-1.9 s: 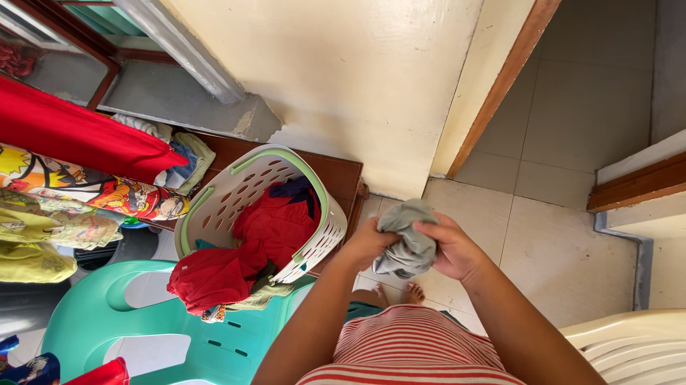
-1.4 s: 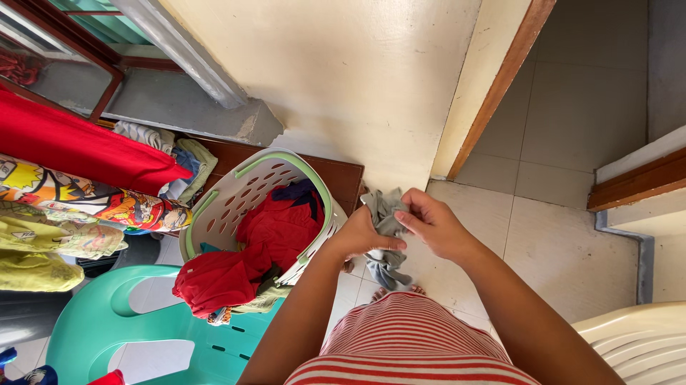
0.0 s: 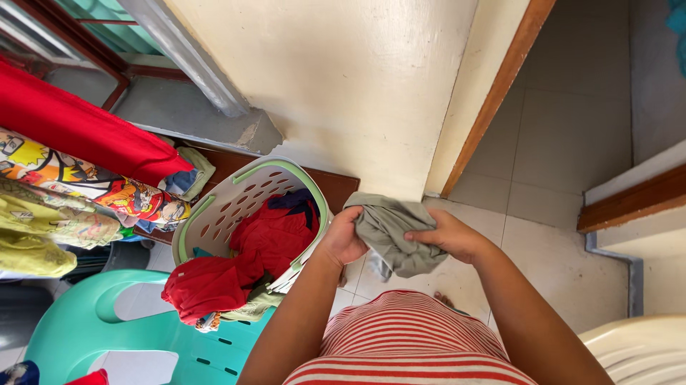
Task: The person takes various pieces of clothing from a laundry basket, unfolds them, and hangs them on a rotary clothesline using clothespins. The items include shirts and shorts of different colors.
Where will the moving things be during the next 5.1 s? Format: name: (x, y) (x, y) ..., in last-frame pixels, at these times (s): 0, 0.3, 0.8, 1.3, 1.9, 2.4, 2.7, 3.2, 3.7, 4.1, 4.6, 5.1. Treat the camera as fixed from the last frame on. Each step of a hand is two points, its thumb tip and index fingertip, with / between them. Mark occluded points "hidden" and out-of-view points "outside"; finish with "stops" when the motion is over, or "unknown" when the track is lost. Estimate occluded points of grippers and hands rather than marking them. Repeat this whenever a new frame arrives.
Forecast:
grey shirt: (394, 233) (432, 212) (416, 208) (418, 197) (458, 243) (433, 199) (444, 285) (436, 226) (451, 221) (490, 168) (464, 263) (450, 239)
left hand: (369, 207)/(390, 206) (394, 210)/(413, 213) (373, 181)/(407, 173) (369, 198)/(389, 190) (426, 251)/(428, 221) (359, 226)/(355, 222) (374, 281)/(368, 274) (386, 239)/(368, 249) (377, 224)/(372, 222) (387, 191)/(383, 186) (392, 254)/(391, 249) (385, 262)/(391, 251)
right hand: (409, 232)/(405, 211) (466, 173)/(438, 175) (448, 183)/(443, 182) (481, 153)/(471, 158) (433, 212)/(426, 211) (520, 183)/(527, 173) (514, 267)/(514, 263) (506, 217)/(497, 214) (533, 213)/(525, 208) (565, 201)/(567, 167) (531, 268)/(526, 240) (509, 241)/(510, 202)

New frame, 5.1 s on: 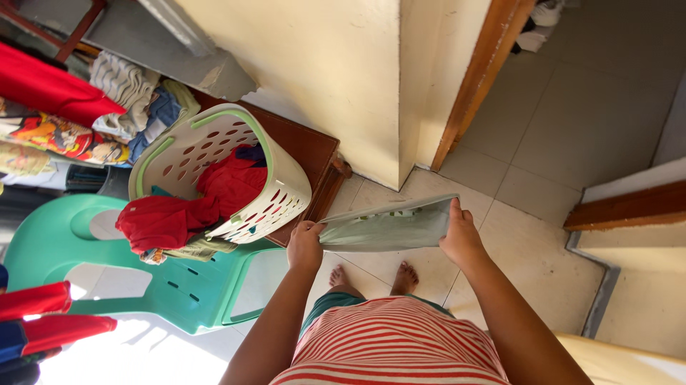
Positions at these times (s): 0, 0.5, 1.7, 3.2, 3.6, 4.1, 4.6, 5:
grey shirt: (386, 227) (345, 238) (243, 324) outside outside outside outside outside
left hand: (315, 239)/(324, 228) (271, 262)/(279, 257) outside outside outside outside outside outside
right hand: (446, 238)/(458, 198) (403, 212)/(398, 196) (242, 265)/(243, 258) outside outside outside outside outside

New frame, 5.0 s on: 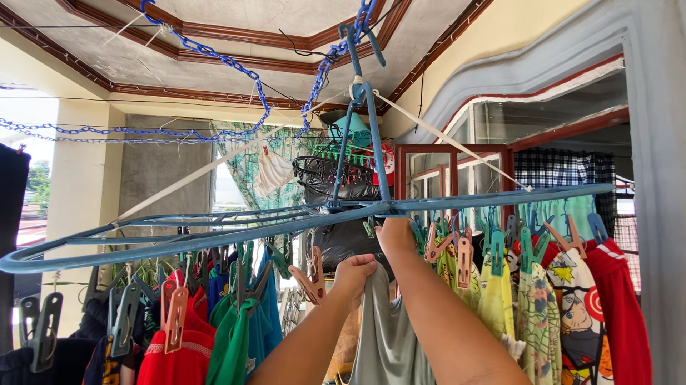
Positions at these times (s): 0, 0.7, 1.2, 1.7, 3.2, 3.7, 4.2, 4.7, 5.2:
grey shirt: (386, 334) (392, 343) (388, 352) (320, 348) hidden hidden hidden hidden hidden
left hand: (374, 263)/(373, 258) (379, 263)/(372, 252) (378, 353)/(373, 357) outside outside outside outside outside outside
right hand: (376, 228)/(388, 217) (374, 244)/(378, 245) (394, 380)/(394, 350) outside outside outside outside outside outside

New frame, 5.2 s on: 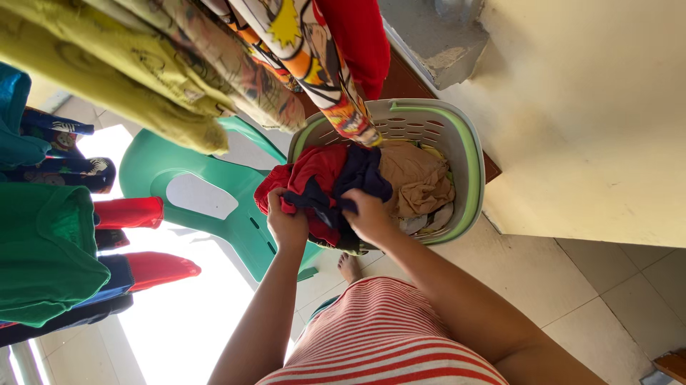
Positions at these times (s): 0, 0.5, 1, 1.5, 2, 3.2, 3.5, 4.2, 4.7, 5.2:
peach shirt: (414, 180) (398, 198) (390, 198) (407, 248) (415, 298) (336, 355) (321, 362) (346, 370) (329, 371) (327, 382)
red shirt with dark collar: (316, 182) (333, 180) (335, 173) stops
navy garment: (362, 176) (383, 167) stops
left hand: (296, 202)/(286, 193) (337, 185)/(310, 160) (392, 221)/(383, 195) (430, 244)/(459, 251) (348, 279)/(358, 259) (306, 355)/(302, 323) (303, 362)/(293, 324) (300, 352)/(325, 335) (339, 384)/(329, 343) (344, 369)/(322, 345)
right hand: (344, 208)/(345, 192) (409, 176)/(411, 169) (398, 178)/(387, 177) (430, 256)/(425, 220) (478, 303)/(469, 285) (335, 363)/(336, 333) (321, 367)/(316, 339) (332, 346)/(323, 318) (325, 353)/(322, 341) (317, 382)/(336, 367)

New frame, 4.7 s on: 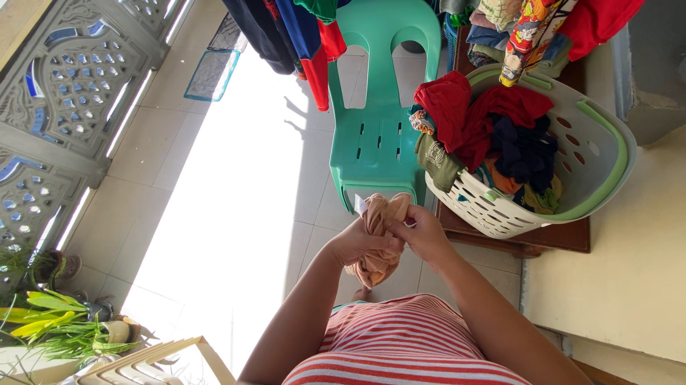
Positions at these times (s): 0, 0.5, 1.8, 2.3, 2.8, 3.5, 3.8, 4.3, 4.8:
peach shirt: (381, 237) (375, 241) (404, 237) (375, 234) (372, 237) (380, 237) (408, 226) (346, 215) (395, 234)
left hand: (394, 241)/(399, 218) (393, 244)/(383, 222) (384, 223)/(377, 206) (349, 202)/(381, 204) (348, 204)/(382, 206) (378, 220)/(384, 214) (332, 207)/(343, 202) (364, 212)/(370, 196) (315, 229)/(315, 218)
right hand: (390, 223)/(390, 216) (388, 221)/(406, 226) (420, 212)/(414, 205) (408, 208)/(409, 212) (392, 218)/(396, 220) (400, 228)/(391, 214) (485, 182)/(481, 174) (388, 212)/(391, 203) (453, 217)/(439, 207)

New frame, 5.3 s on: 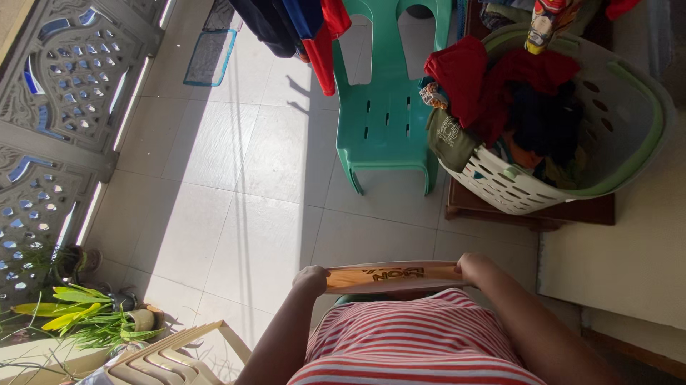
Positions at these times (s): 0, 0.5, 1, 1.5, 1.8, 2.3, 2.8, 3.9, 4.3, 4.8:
peach shirt: (391, 276) (396, 233) (398, 224) (376, 218) (370, 193) outside outside outside outside outside
left hand: (322, 278)/(334, 267) (315, 240)/(323, 234) (316, 222)/(314, 220) (276, 205)/(280, 190) (280, 124)/(283, 104) outside unknown
right hand: (462, 274)/(461, 269) (469, 238)/(470, 233) (469, 220)/(475, 216) (461, 186)/(458, 180) (428, 100)/(415, 94) outside unknown

